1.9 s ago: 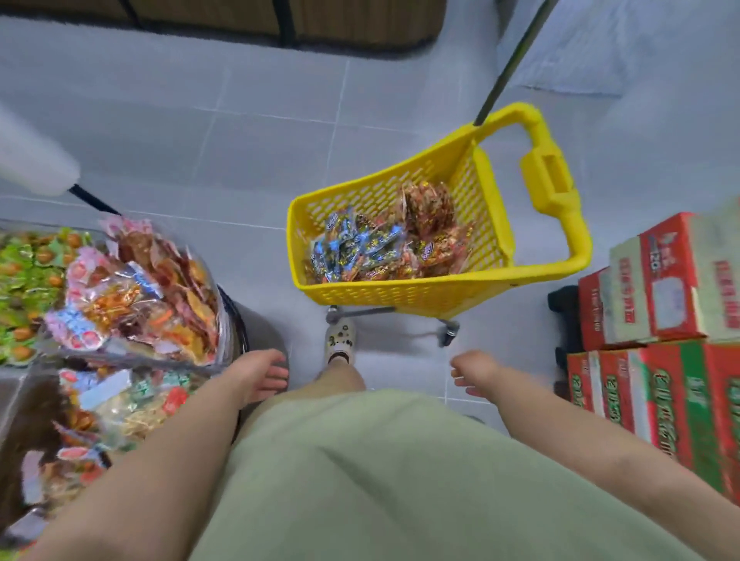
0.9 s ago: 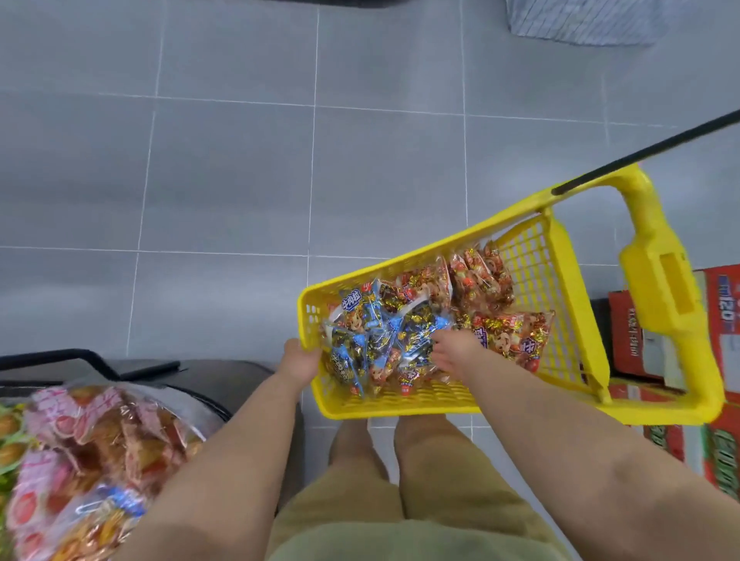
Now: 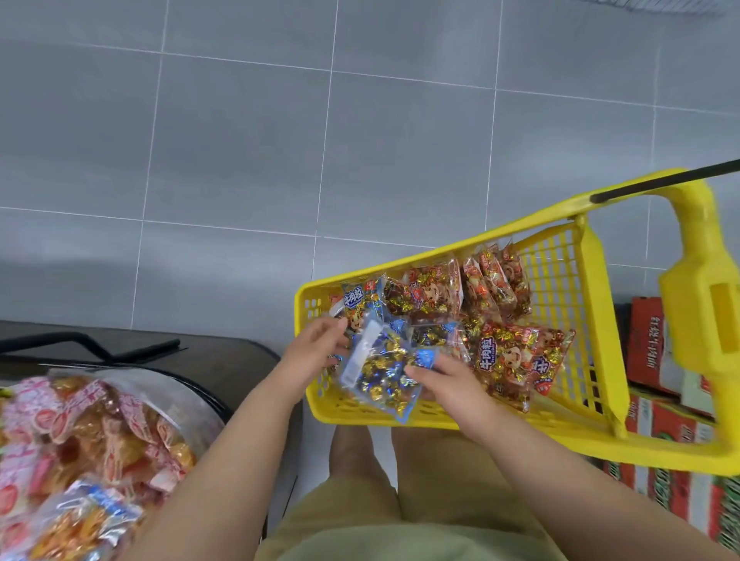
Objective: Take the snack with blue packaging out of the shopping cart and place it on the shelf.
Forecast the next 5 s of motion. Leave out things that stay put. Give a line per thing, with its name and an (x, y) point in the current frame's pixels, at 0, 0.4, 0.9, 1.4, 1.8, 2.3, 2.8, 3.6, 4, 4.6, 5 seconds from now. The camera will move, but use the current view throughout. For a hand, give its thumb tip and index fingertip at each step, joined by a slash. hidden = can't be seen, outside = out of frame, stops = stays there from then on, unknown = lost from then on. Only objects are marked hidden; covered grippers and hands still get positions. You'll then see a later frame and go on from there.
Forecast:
blue snack packet: (383, 370) (350, 369) (336, 368) hidden hidden hidden hidden hidden hidden hidden hidden
blue snack packet: (435, 339) (425, 352) (437, 360) (328, 360) (302, 392) (315, 401) (351, 527) outside outside outside outside
blue snack packet: (360, 303) (360, 303) (360, 303) (360, 303) (360, 309) (412, 360) (434, 467) outside outside outside outside
left hand: (344, 321)/(348, 330) (347, 369)/(346, 356) (335, 366)/(334, 348) (330, 357)/(320, 339) (304, 388)/(295, 372) (319, 385)/(304, 377) (349, 491)/(333, 474) outside outside outside outside
right hand: (402, 369)/(404, 372) (428, 345)/(452, 338) (436, 366)/(458, 352) (366, 325)/(371, 319) (366, 305)/(380, 294) (426, 354)/(433, 348) (445, 443)/(469, 445) outside outside outside outside

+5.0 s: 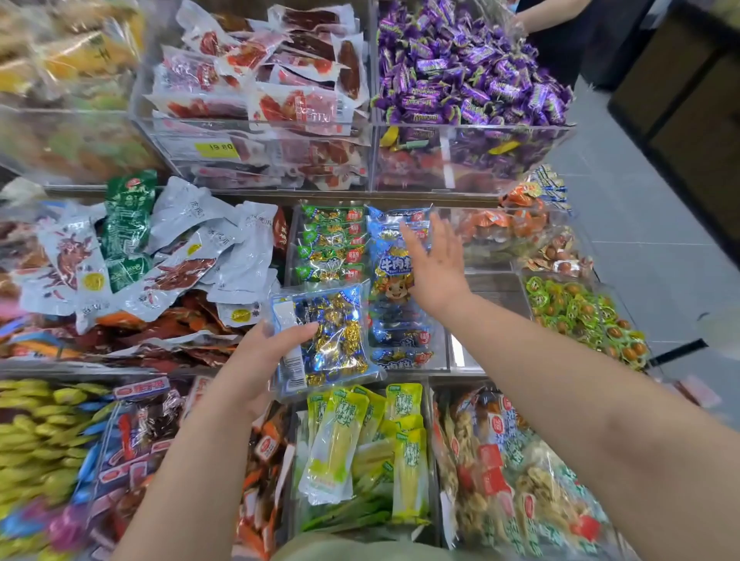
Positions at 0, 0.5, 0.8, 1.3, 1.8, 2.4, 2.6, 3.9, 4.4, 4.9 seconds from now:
blue snack packet: hidden hidden hidden hidden (302, 331) (258, 341) (257, 342) (277, 322) (287, 324) (413, 269)
blue snack packet: (324, 338) (322, 326) (324, 323) (346, 335) (426, 245) (385, 271) (378, 268) (376, 269) (388, 269) (388, 269)
left hand: (322, 323)/(308, 311) (319, 316)/(310, 304) (324, 310)/(316, 303) (343, 300)/(316, 301) (291, 289)/(278, 292) (268, 308)/(275, 308) (266, 311)/(273, 306) (268, 296)/(243, 302) (266, 305)/(287, 310) (342, 294)/(344, 298)
right hand: (424, 284)/(402, 224) (405, 272)/(380, 235) (393, 286)/(381, 237) (388, 321)/(349, 302) (433, 252)/(463, 222) (416, 266)/(393, 245) (381, 299)/(386, 243) (397, 278)/(367, 239) (384, 277)/(373, 219) (428, 274)/(436, 256)

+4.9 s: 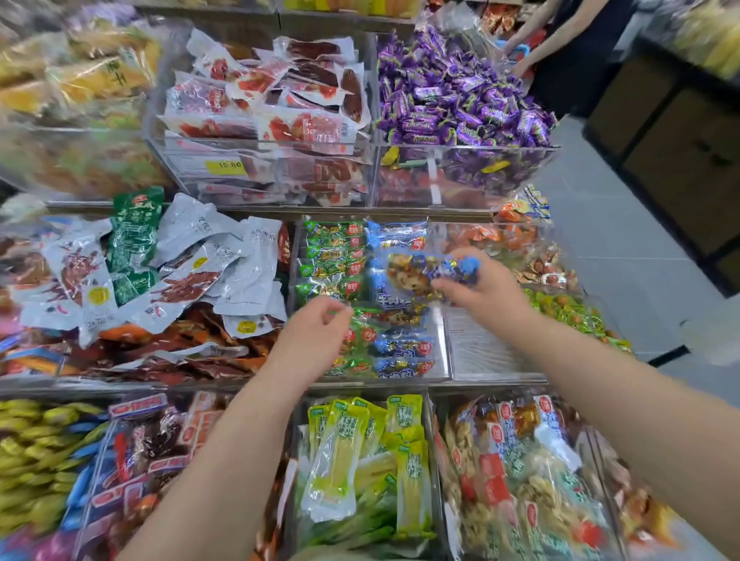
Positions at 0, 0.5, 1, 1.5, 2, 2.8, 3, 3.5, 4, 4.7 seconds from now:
blue snack packet: (423, 274) (397, 298) (392, 294) (388, 294) (383, 296) (395, 304) stops
left hand: (348, 303)/(349, 308) (349, 301)/(334, 317) (321, 292)/(319, 305) (339, 282)/(336, 282) (328, 313)/(332, 312) (311, 310)/(303, 313) (311, 303)/(312, 302) (367, 364)/(361, 286) (356, 342)/(318, 307) (362, 325)/(306, 279)
right hand: (430, 283)/(437, 266) (413, 295)/(401, 274) (400, 313)/(384, 265) (391, 309)/(376, 263) (387, 318)/(379, 263) (359, 334)/(367, 328) (361, 340)/(362, 347) (390, 330)/(401, 266) (388, 325)/(383, 265) (404, 321)/(400, 268)

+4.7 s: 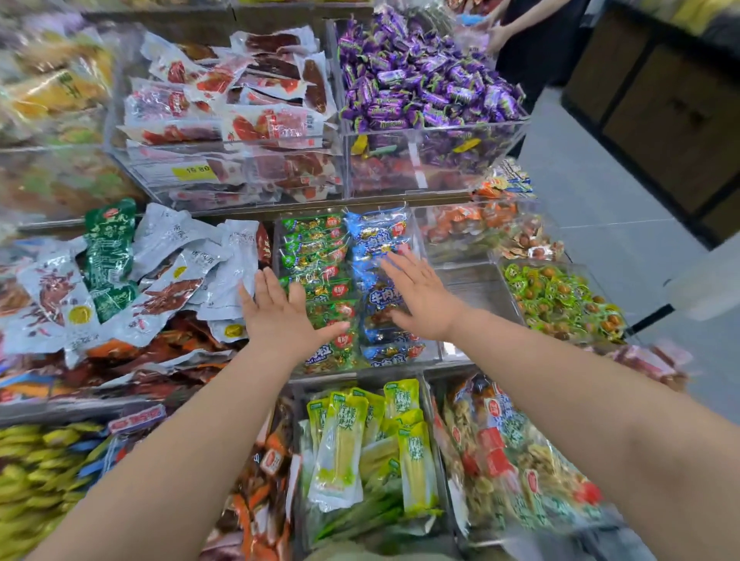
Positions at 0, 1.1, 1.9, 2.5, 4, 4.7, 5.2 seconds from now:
left hand: (348, 317)/(289, 277) outside outside outside (733, 531)/outside outside outside
right hand: (390, 308)/(382, 256) outside outside outside outside outside outside

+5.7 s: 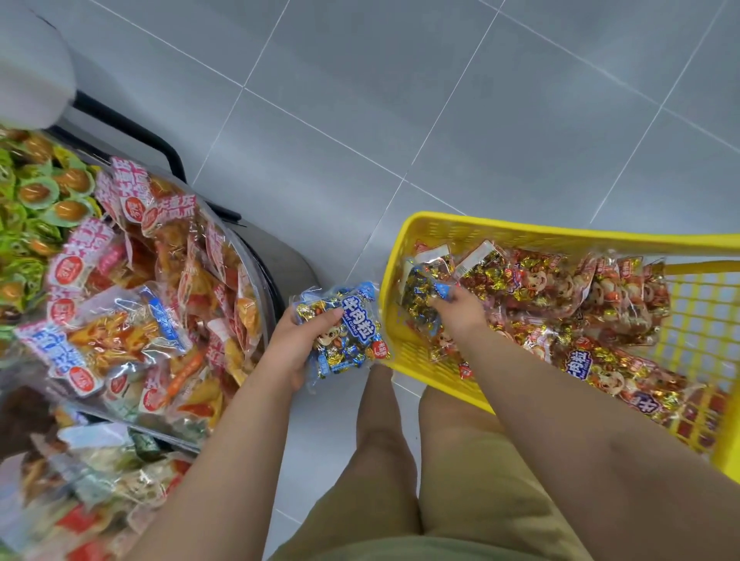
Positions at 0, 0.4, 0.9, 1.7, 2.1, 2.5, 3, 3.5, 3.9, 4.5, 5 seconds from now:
blue snack packet: (339, 331) (334, 336) (255, 520) outside outside outside outside outside outside outside outside
blue snack packet: (425, 298) (470, 301) (371, 494) outside outside outside outside outside outside outside hidden
left hand: (343, 313)/(336, 303) (331, 319)/(316, 303) (223, 523)/(247, 489) outside outside outside outside outside outside outside outside
right hand: (430, 296)/(436, 298) (493, 296)/(479, 283) (383, 410)/(358, 418) outside outside outside outside outside outside outside outside

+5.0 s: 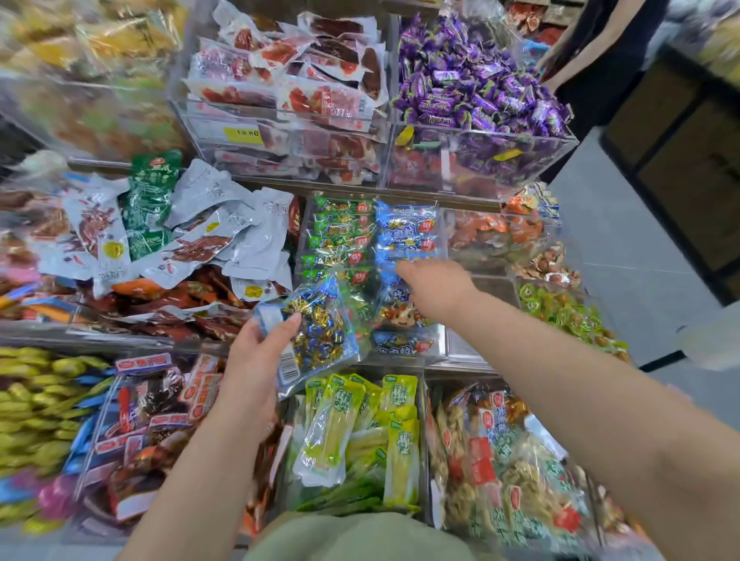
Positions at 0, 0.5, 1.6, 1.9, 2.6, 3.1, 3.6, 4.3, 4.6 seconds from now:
blue snack packet: (313, 332) (317, 336) (440, 297) (430, 311) (421, 312) (428, 312) (439, 296) (451, 312) (413, 305)
left hand: (299, 315)/(298, 309) (305, 323)/(303, 315) (369, 286)/(372, 278) (359, 302)/(354, 307) (329, 301)/(329, 284) (309, 286)/(337, 284) (459, 355)/(440, 279) (393, 325)/(399, 285) (395, 289)/(378, 281)
right hand: (423, 283)/(405, 270) (411, 302)/(389, 283) (448, 301)/(457, 286) (440, 312)/(445, 297) (430, 312)/(422, 277) (436, 311)/(427, 270) (457, 263)/(458, 256) (455, 303)/(469, 306) (428, 304)/(426, 288)

